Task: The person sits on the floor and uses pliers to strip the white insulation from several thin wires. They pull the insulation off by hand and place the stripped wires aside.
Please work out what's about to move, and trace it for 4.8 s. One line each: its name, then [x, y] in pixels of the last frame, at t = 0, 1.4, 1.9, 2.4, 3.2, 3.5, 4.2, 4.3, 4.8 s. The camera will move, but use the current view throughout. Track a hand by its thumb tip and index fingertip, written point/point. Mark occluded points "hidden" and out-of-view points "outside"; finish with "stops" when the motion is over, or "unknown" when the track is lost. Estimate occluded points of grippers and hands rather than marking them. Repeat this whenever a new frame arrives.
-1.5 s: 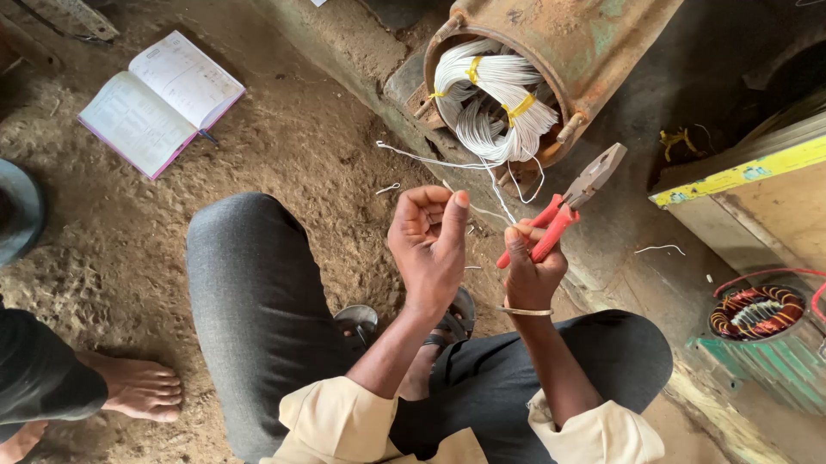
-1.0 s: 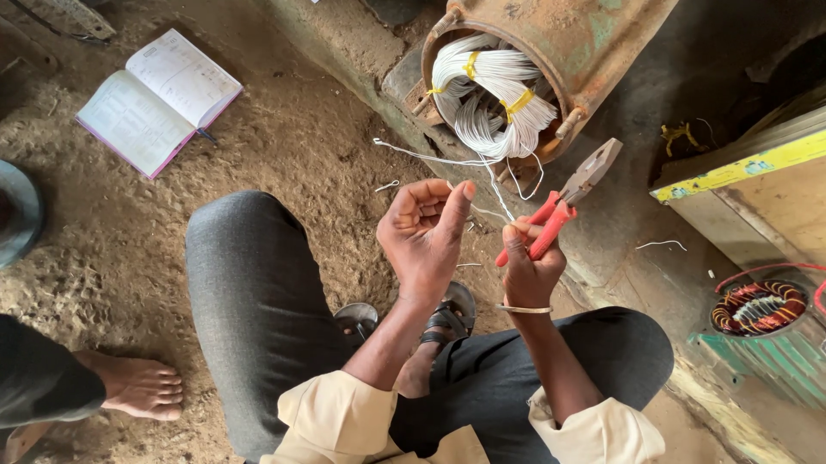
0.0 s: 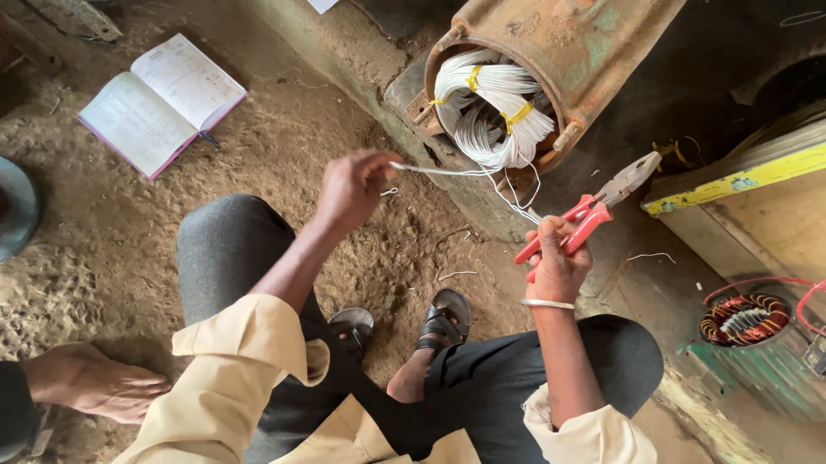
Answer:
red-handled pliers: [596, 205] [576, 253] [571, 263] [550, 245] [552, 245] [514, 269] [499, 287] [502, 292] [507, 298]
thin white wire leads: [523, 211] [437, 214] [445, 195] [446, 212] [443, 216] [442, 202] [437, 218] [442, 218] [461, 213]
left hand: [382, 167]/[396, 155] [494, 270]/[491, 259] [477, 240]/[480, 234] [488, 264]/[492, 257] [479, 266]/[484, 259] [458, 237]/[465, 229] [468, 259]/[476, 247] [480, 276]/[481, 255] [504, 263]/[495, 240]
right hand: [548, 222]/[548, 220] [506, 282]/[522, 277] [541, 293]/[523, 303] [508, 279]/[510, 268] [511, 279]/[510, 275] [499, 307]/[496, 280] [486, 323]/[484, 316] [492, 326]/[487, 322] [503, 319]/[479, 313]

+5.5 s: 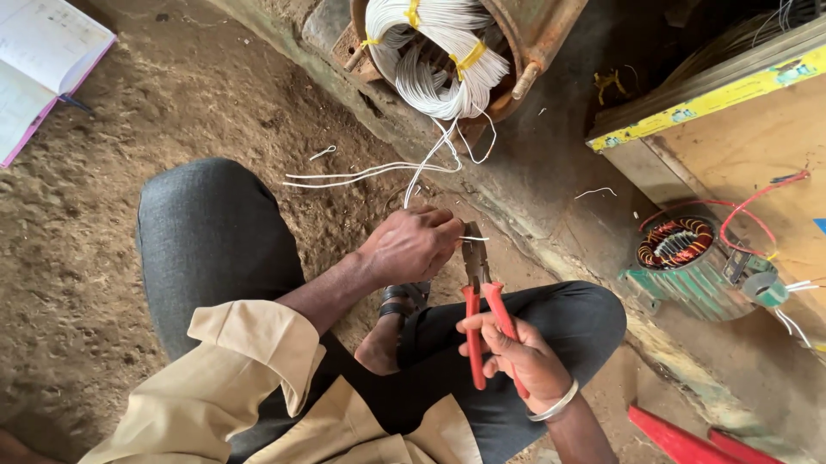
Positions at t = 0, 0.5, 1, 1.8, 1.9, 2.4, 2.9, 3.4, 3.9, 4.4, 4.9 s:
red-handled pliers: [480, 282] [474, 259] [494, 262] [487, 228] [485, 225] [475, 243] [472, 257] [481, 262] [478, 267] [481, 261] [468, 250]
thin white wire leads: [408, 197] [413, 183] [414, 171] [436, 153] [438, 149] [416, 180] stops
left hand: [453, 239]/[448, 236] [457, 249]/[459, 225] [453, 213]/[441, 205] [468, 192]/[459, 204] [470, 188]/[464, 202] [474, 243]/[460, 203] [460, 241]/[458, 235] [458, 247]/[448, 233] [470, 263]/[457, 232] [463, 225]/[464, 227] [468, 235]/[456, 229]
right hand: [493, 330]/[469, 323] [475, 302]/[457, 309] [484, 301]/[469, 289] [467, 254]/[485, 226] [469, 246]/[485, 225] [467, 278]/[449, 289] [477, 271]/[454, 274] [479, 318]/[454, 301] [470, 318]/[456, 312] [463, 309]/[457, 299] [454, 287]/[432, 283]

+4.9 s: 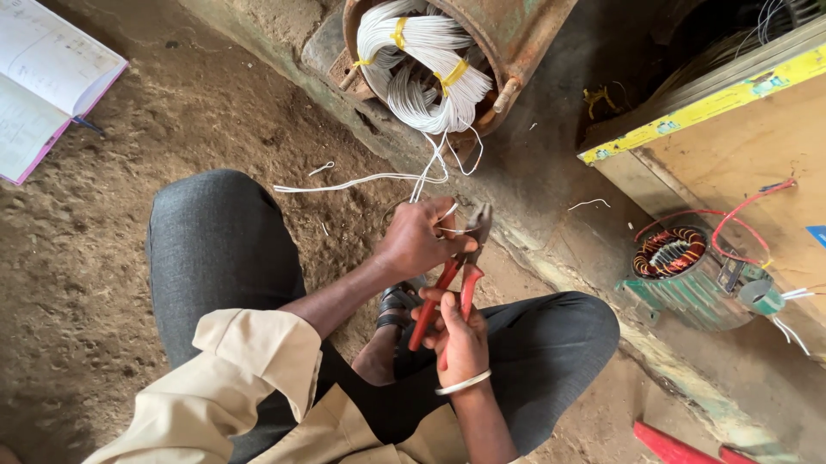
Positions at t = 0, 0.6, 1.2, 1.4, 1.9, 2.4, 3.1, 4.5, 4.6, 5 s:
red-handled pliers: [465, 259] [499, 269] [494, 276] [554, 266] [546, 283] [497, 277] [484, 278] [486, 296] [485, 296] [506, 278]
thin white wire leads: [417, 192] [420, 171] [415, 190] [440, 197] [440, 214] [396, 204] [398, 212] [400, 219] [400, 219] [407, 199]
left hand: [464, 245]/[452, 239] [448, 223]/[459, 211] [455, 239]/[455, 230] [433, 245]/[438, 229] [441, 285]/[434, 249] [455, 241]/[474, 228] [461, 271]/[451, 243] [449, 264]/[450, 252] [447, 268]/[448, 258] [468, 251]/[439, 250]
right hand: [451, 296]/[430, 293] [475, 306]/[482, 278] [476, 311]/[481, 296] [523, 304]/[519, 291] [517, 323]/[515, 310] [475, 325]/[472, 311] [472, 312]/[474, 309] [503, 344]/[484, 339] [499, 341]/[483, 340] [506, 303]/[487, 304]

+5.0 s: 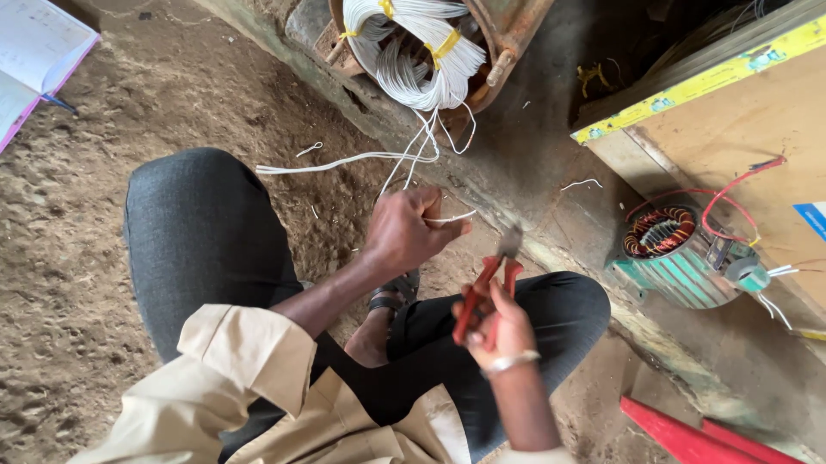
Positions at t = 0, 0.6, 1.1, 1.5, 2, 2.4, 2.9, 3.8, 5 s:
red-handled pliers: [499, 263] [481, 282] [497, 276] [478, 271] [483, 222] [465, 246] [458, 255] [524, 197] [520, 205]
thin white wire leads: [399, 183] [397, 199] [401, 185] [399, 192] [419, 154] [402, 171] [405, 185] [398, 193] [395, 197]
left hand: [461, 236]/[432, 235] [460, 276]/[449, 234] [463, 239]/[429, 235] [453, 229]/[452, 222] [446, 199]/[445, 202] [437, 217]/[438, 218] [464, 252]/[442, 234] [452, 259]/[442, 243] [450, 244]/[445, 232]
right hand: [500, 287]/[481, 289] [496, 337]/[475, 333] [491, 290]/[472, 294] [474, 325]/[472, 289] [471, 240]/[488, 218] [470, 283]/[457, 287] [451, 297]/[432, 289] [503, 239]/[490, 233] [481, 240]/[478, 239]

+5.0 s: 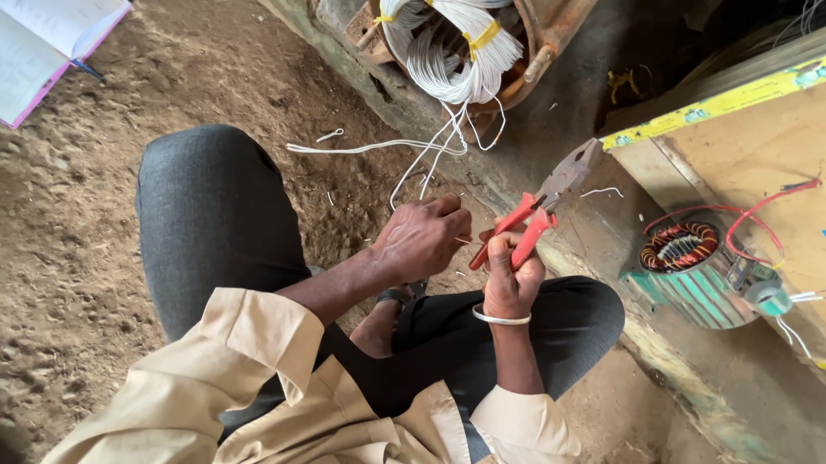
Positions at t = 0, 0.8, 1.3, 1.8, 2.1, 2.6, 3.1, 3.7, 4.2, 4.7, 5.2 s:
red-handled pliers: [538, 208] [527, 197] [524, 196] [500, 197] [487, 197] [553, 207] [542, 207] [559, 210] [525, 214] [544, 209] [541, 211]
thin white wire leads: [410, 191] [416, 189] [417, 192] [420, 190] [432, 193] [420, 195] [415, 197] [417, 198] [412, 196] [411, 201] [406, 201]
left hand: [463, 242]/[459, 230] [474, 237]/[473, 232] [477, 246]/[475, 241] [476, 247]/[471, 242] [489, 264]/[492, 257] [480, 248]/[478, 242] [478, 251]/[474, 245] [479, 260]/[476, 246] [474, 216]/[465, 233] [480, 262]/[486, 243] [473, 254]/[467, 246]
right hand: [496, 240]/[492, 239] [497, 248]/[491, 231] [497, 250]/[494, 240] [494, 251]/[482, 246] [466, 247]/[458, 233] [519, 251]/[513, 242] [498, 249]/[495, 237] [514, 248]/[514, 244] [481, 261]/[479, 257] [503, 249]/[499, 247] [498, 247]/[493, 240]

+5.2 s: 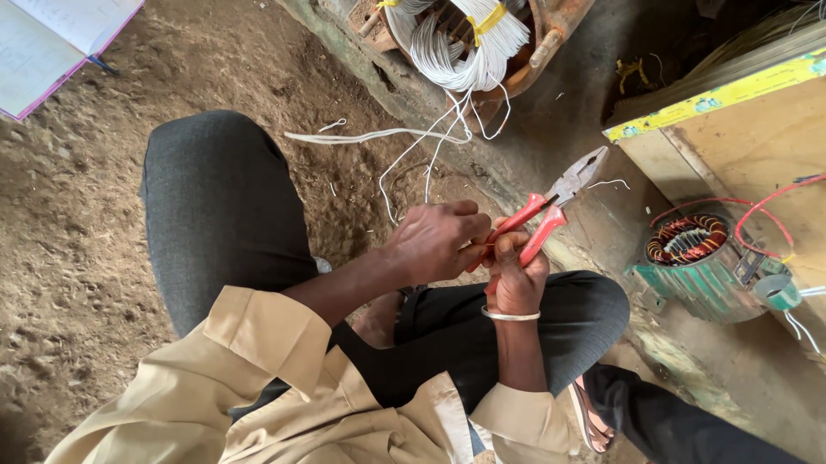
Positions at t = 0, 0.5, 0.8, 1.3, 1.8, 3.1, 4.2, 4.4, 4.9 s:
red-handled pliers: [549, 206] [548, 210] [561, 209] [563, 209] [576, 219] [516, 297] [498, 291] [498, 289] [492, 288]
thin white wire leads: [413, 193] [409, 191] [418, 189] [422, 189] [419, 184] [422, 179] [425, 176] [423, 174] [419, 173]
left hand: [479, 248]/[473, 240] [494, 233]/[473, 220] [474, 250]/[490, 233] [482, 254]/[497, 240] [488, 242]/[485, 236] [499, 234]/[497, 225] [497, 230]/[490, 230] [496, 228]/[494, 213] [493, 227]/[511, 195]
right hand: [505, 242]/[499, 235] [501, 254]/[496, 249] [511, 246]/[508, 243] [517, 246]/[512, 243] [530, 254]/[527, 246] [488, 337]/[491, 326] [495, 352]/[480, 355] [496, 349]/[482, 358] [490, 340]/[476, 343]

